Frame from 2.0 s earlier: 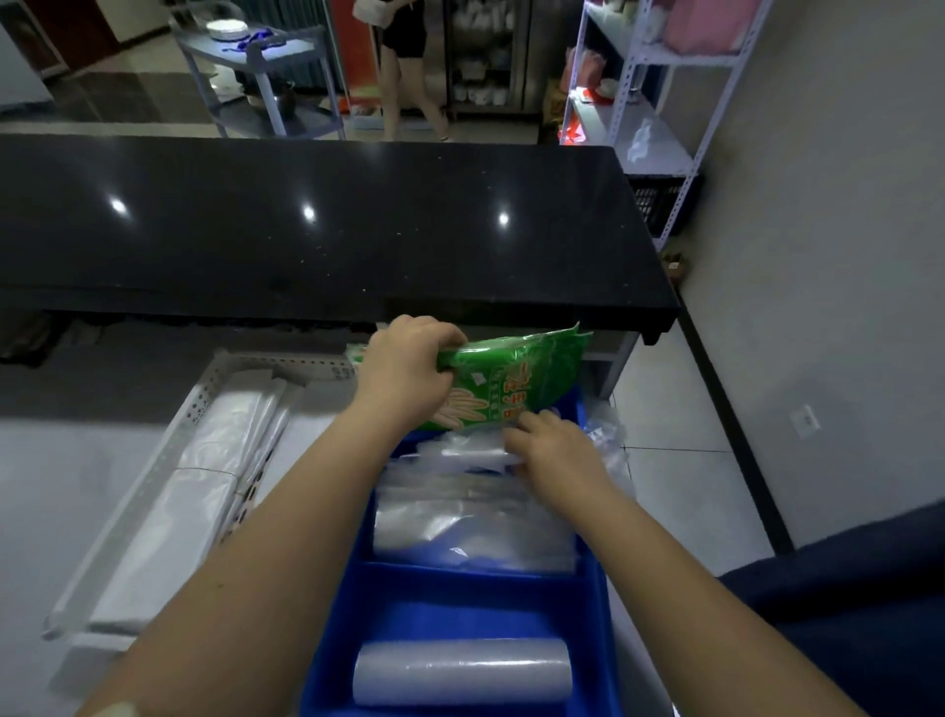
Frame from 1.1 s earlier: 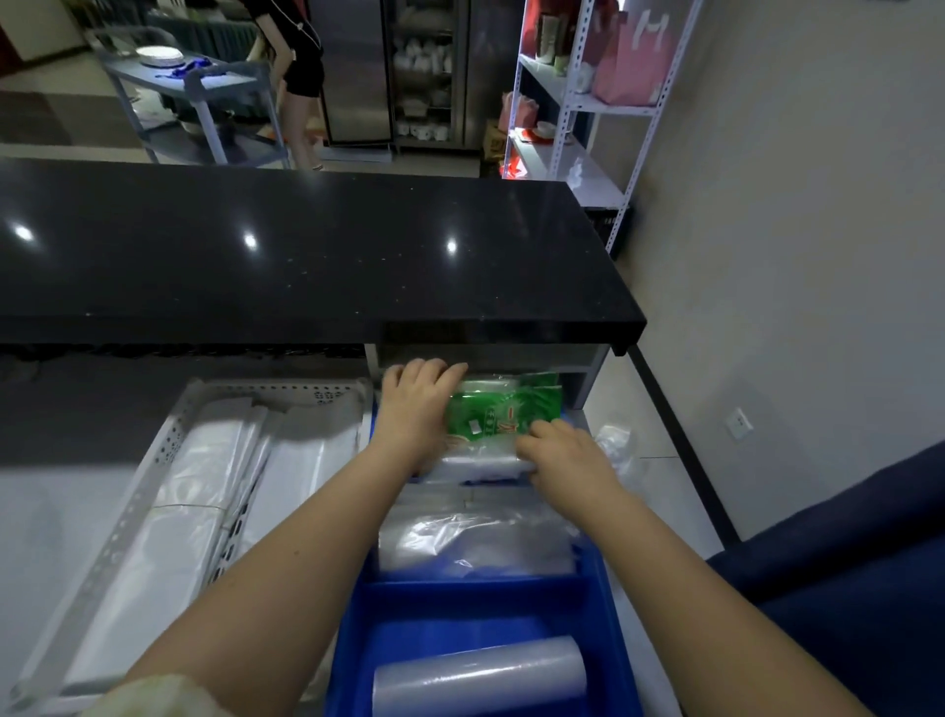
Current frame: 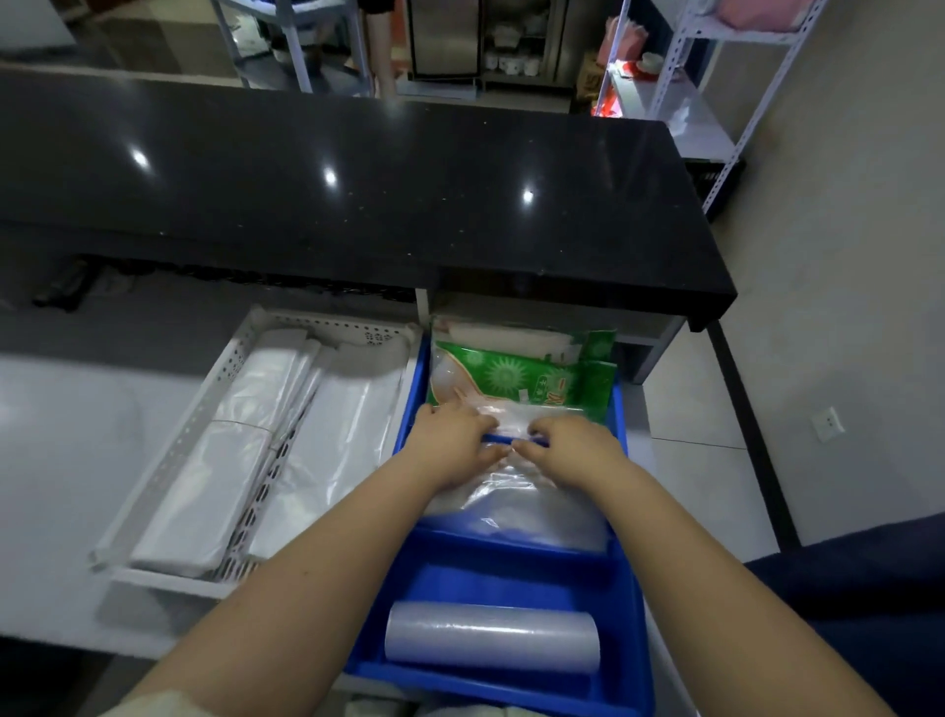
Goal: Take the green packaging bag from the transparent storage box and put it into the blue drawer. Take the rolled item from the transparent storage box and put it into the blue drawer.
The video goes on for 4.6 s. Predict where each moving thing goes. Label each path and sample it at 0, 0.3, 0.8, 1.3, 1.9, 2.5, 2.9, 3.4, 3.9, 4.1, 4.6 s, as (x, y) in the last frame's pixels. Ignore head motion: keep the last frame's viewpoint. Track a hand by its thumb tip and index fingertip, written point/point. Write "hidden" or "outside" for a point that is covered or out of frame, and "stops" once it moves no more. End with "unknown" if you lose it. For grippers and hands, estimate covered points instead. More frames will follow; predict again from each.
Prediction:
left hand: (507, 445)/(493, 429) (433, 430)/(438, 397) outside outside outside outside outside outside outside outside outside
right hand: (512, 440)/(528, 442) (467, 425)/(456, 405) (101, 603)/(79, 586) outside outside outside outside outside outside outside outside

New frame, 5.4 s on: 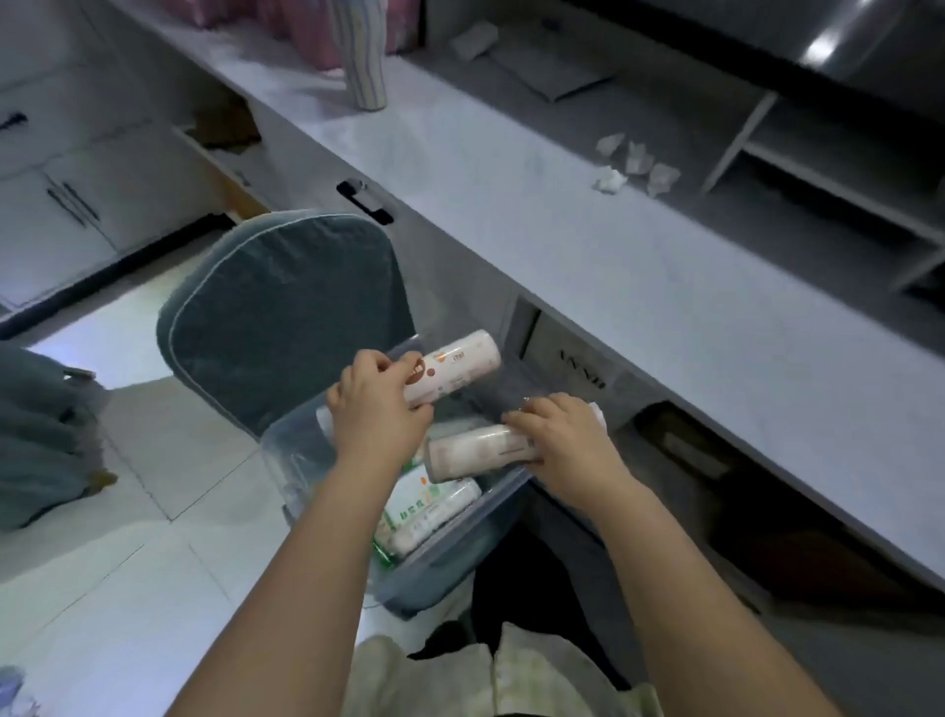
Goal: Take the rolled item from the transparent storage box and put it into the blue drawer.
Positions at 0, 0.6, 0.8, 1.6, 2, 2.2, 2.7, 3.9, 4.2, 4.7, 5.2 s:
white roll with printed wrapper: (411, 384) (790, 497) outside outside outside outside outside outside outside outside outside
white roll with printed wrapper: (514, 442) outside outside hidden hidden outside hidden hidden hidden hidden hidden
left hand: (425, 405)/(416, 357) (795, 530)/(825, 484) outside outside outside outside outside outside outside outside outside
right hand: (524, 459)/(503, 416) (825, 684)/(841, 627) outside outside outside outside outside outside outside outside outside

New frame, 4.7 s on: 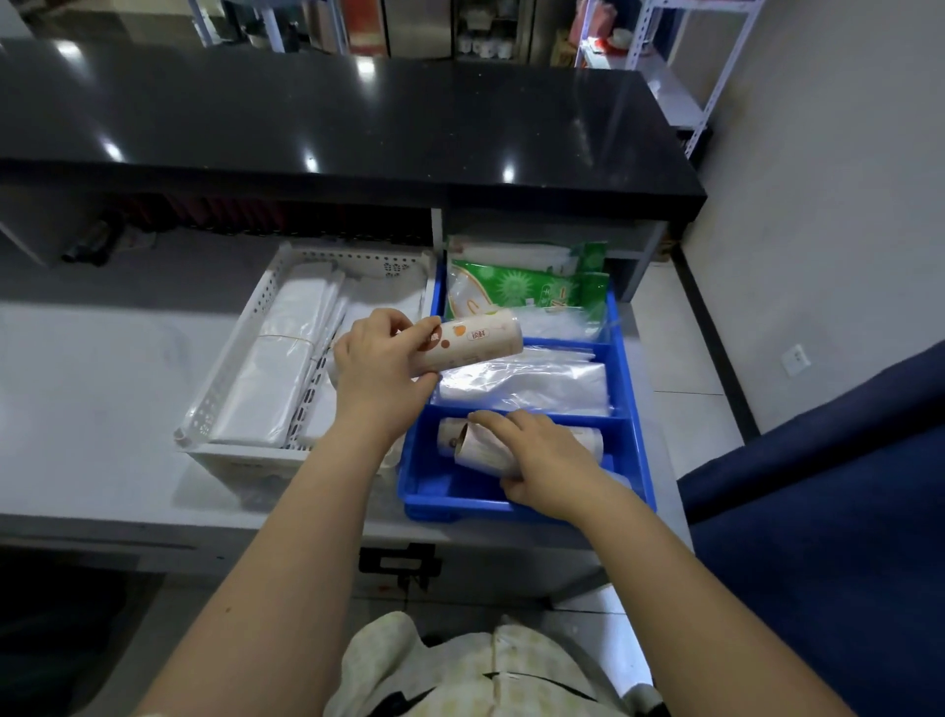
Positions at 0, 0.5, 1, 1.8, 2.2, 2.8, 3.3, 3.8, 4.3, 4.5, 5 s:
white roll with printed wrapper: (430, 347) (427, 350) (508, 418) (510, 417) (518, 457) (514, 431) (509, 438) hidden hidden hidden hidden
plain translucent plastic film roll: (539, 466) (544, 416) (655, 361) (632, 384) (627, 380) (621, 384) (614, 389) (521, 440) (521, 450) (507, 451) (504, 447)
left hand: (430, 372)/(429, 319) (428, 372)/(430, 322) (508, 437)/(515, 395) (516, 437)/(523, 392) (528, 476)/(537, 423) (521, 450)/(528, 401) (517, 456)/(520, 408) (416, 389)/(416, 351) (490, 451)/(484, 415) (446, 444)/(442, 414) (39, 654)/(8, 624)
right hand: (502, 482)/(474, 412) (508, 446)/(488, 398) (611, 380)/(599, 327) (594, 402)/(580, 346) (584, 396)/(574, 342) (582, 402)/(568, 348) (573, 408)/(560, 355) (488, 467)/(462, 415) (543, 479)/(539, 422) (485, 460)/(473, 409) (148, 603)/(111, 580)

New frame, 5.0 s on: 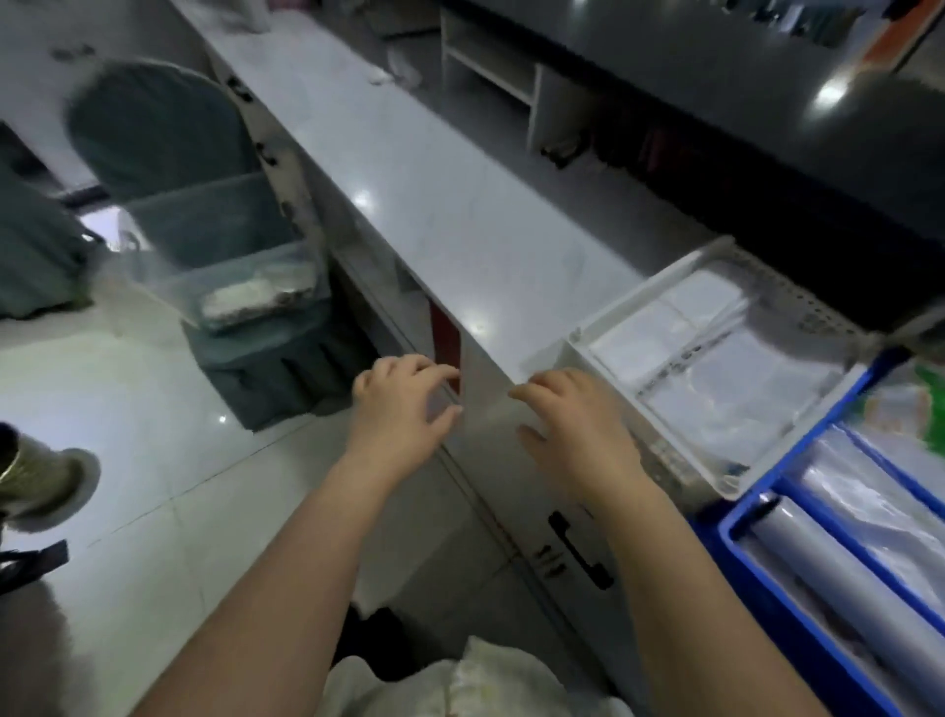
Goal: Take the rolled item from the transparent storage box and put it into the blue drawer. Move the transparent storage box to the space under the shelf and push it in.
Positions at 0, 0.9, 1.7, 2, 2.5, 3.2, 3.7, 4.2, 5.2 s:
transparent storage box: (229, 254) (229, 254) (229, 254) (229, 254) (230, 248) (154, 359) outside hidden hidden
left hand: (457, 403)/(453, 371) (82, 271)/(81, 252) (184, 138)/(193, 124) (181, 177)/(201, 164) (199, 187)/(204, 194) (164, 235)/(183, 251) (16, 246)/outside unknown
right hand: (526, 431)/(516, 396) (135, 253)/(127, 232) (215, 142)/(221, 132) (203, 189)/(226, 185) (210, 270)/(218, 269) (11, 430)/(0, 416) unknown

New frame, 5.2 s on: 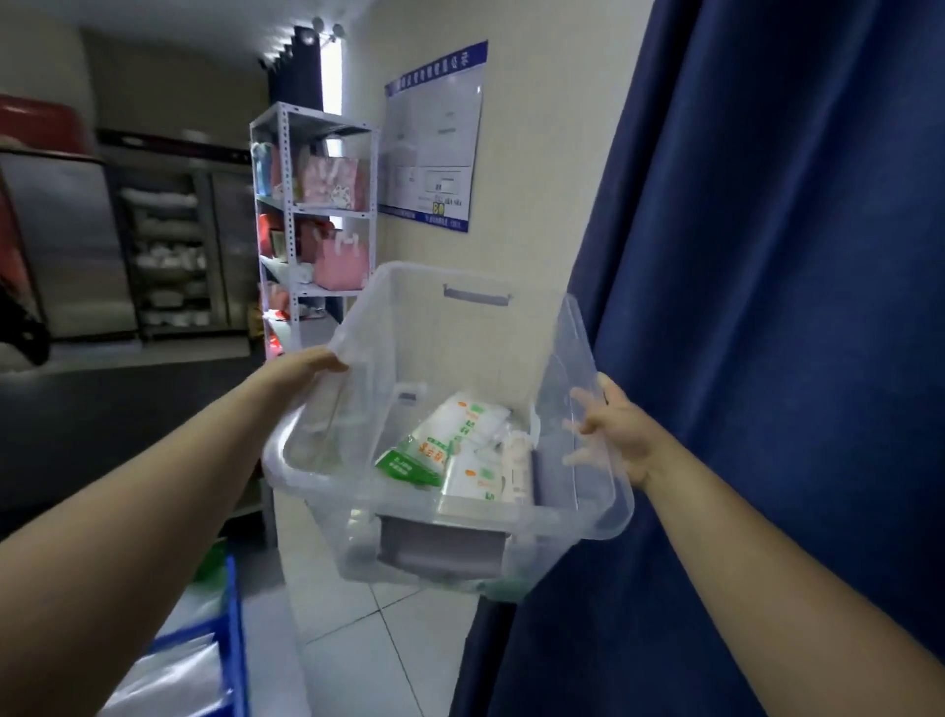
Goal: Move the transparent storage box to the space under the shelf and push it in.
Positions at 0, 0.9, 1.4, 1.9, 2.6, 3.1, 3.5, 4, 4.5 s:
transparent storage box: (450, 429) (394, 335) (349, 321) (258, 294) (190, 301) (169, 309) (189, 306) (207, 311) (212, 322)
left hand: (345, 367)/(360, 363) (338, 322)/(341, 313) (304, 316)/(303, 309) (209, 286)/(208, 280) (147, 293)/(148, 287) (128, 297)/(126, 296) (159, 294)/(160, 296) (179, 300)/(185, 301) (196, 310)/(206, 314)
right hand: (583, 435)/(566, 380) (451, 321)/(437, 298) (392, 305)/(377, 289) (300, 280)/(292, 266) (230, 294)/(226, 283) (205, 303)/(208, 294) (212, 301)/(220, 289) (219, 308)/(232, 303) (211, 318)/(216, 317)

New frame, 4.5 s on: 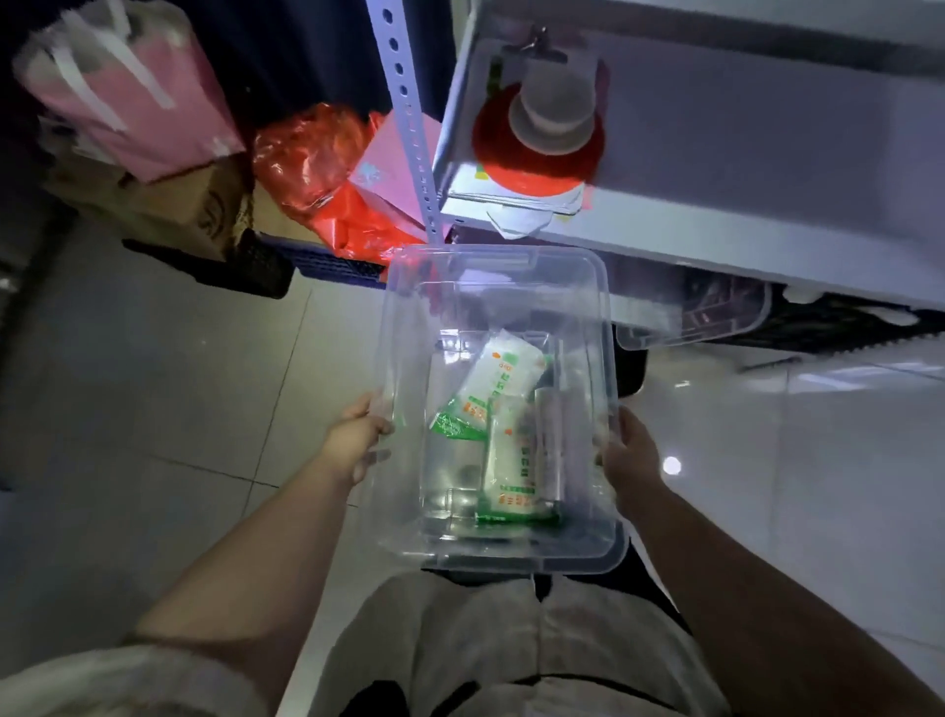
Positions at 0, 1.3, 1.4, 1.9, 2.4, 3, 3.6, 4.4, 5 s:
transparent storage box: (498, 407) (528, 319) (529, 317) (527, 300) stops
transparent plastic lid: (691, 306) (691, 306) (691, 306) (691, 306) (691, 306) (690, 306) (681, 311) (666, 324) (639, 346)
left hand: (388, 432)/(386, 398) (447, 315)/(445, 305) (443, 345)/(443, 347) (443, 337)/(441, 330) (596, 323)/(596, 306) (779, 320)/(742, 293) (712, 334)/(715, 310) (680, 366)/(685, 341) (649, 389)/(645, 364)
right hand: (602, 428)/(595, 409) (593, 394)/(594, 382) (592, 394)/(593, 384) (589, 372)/(600, 359) (706, 407)/(717, 392) (797, 403)/(799, 391) (722, 389)/(721, 380) (704, 409)/(702, 399) (698, 409)/(697, 395)

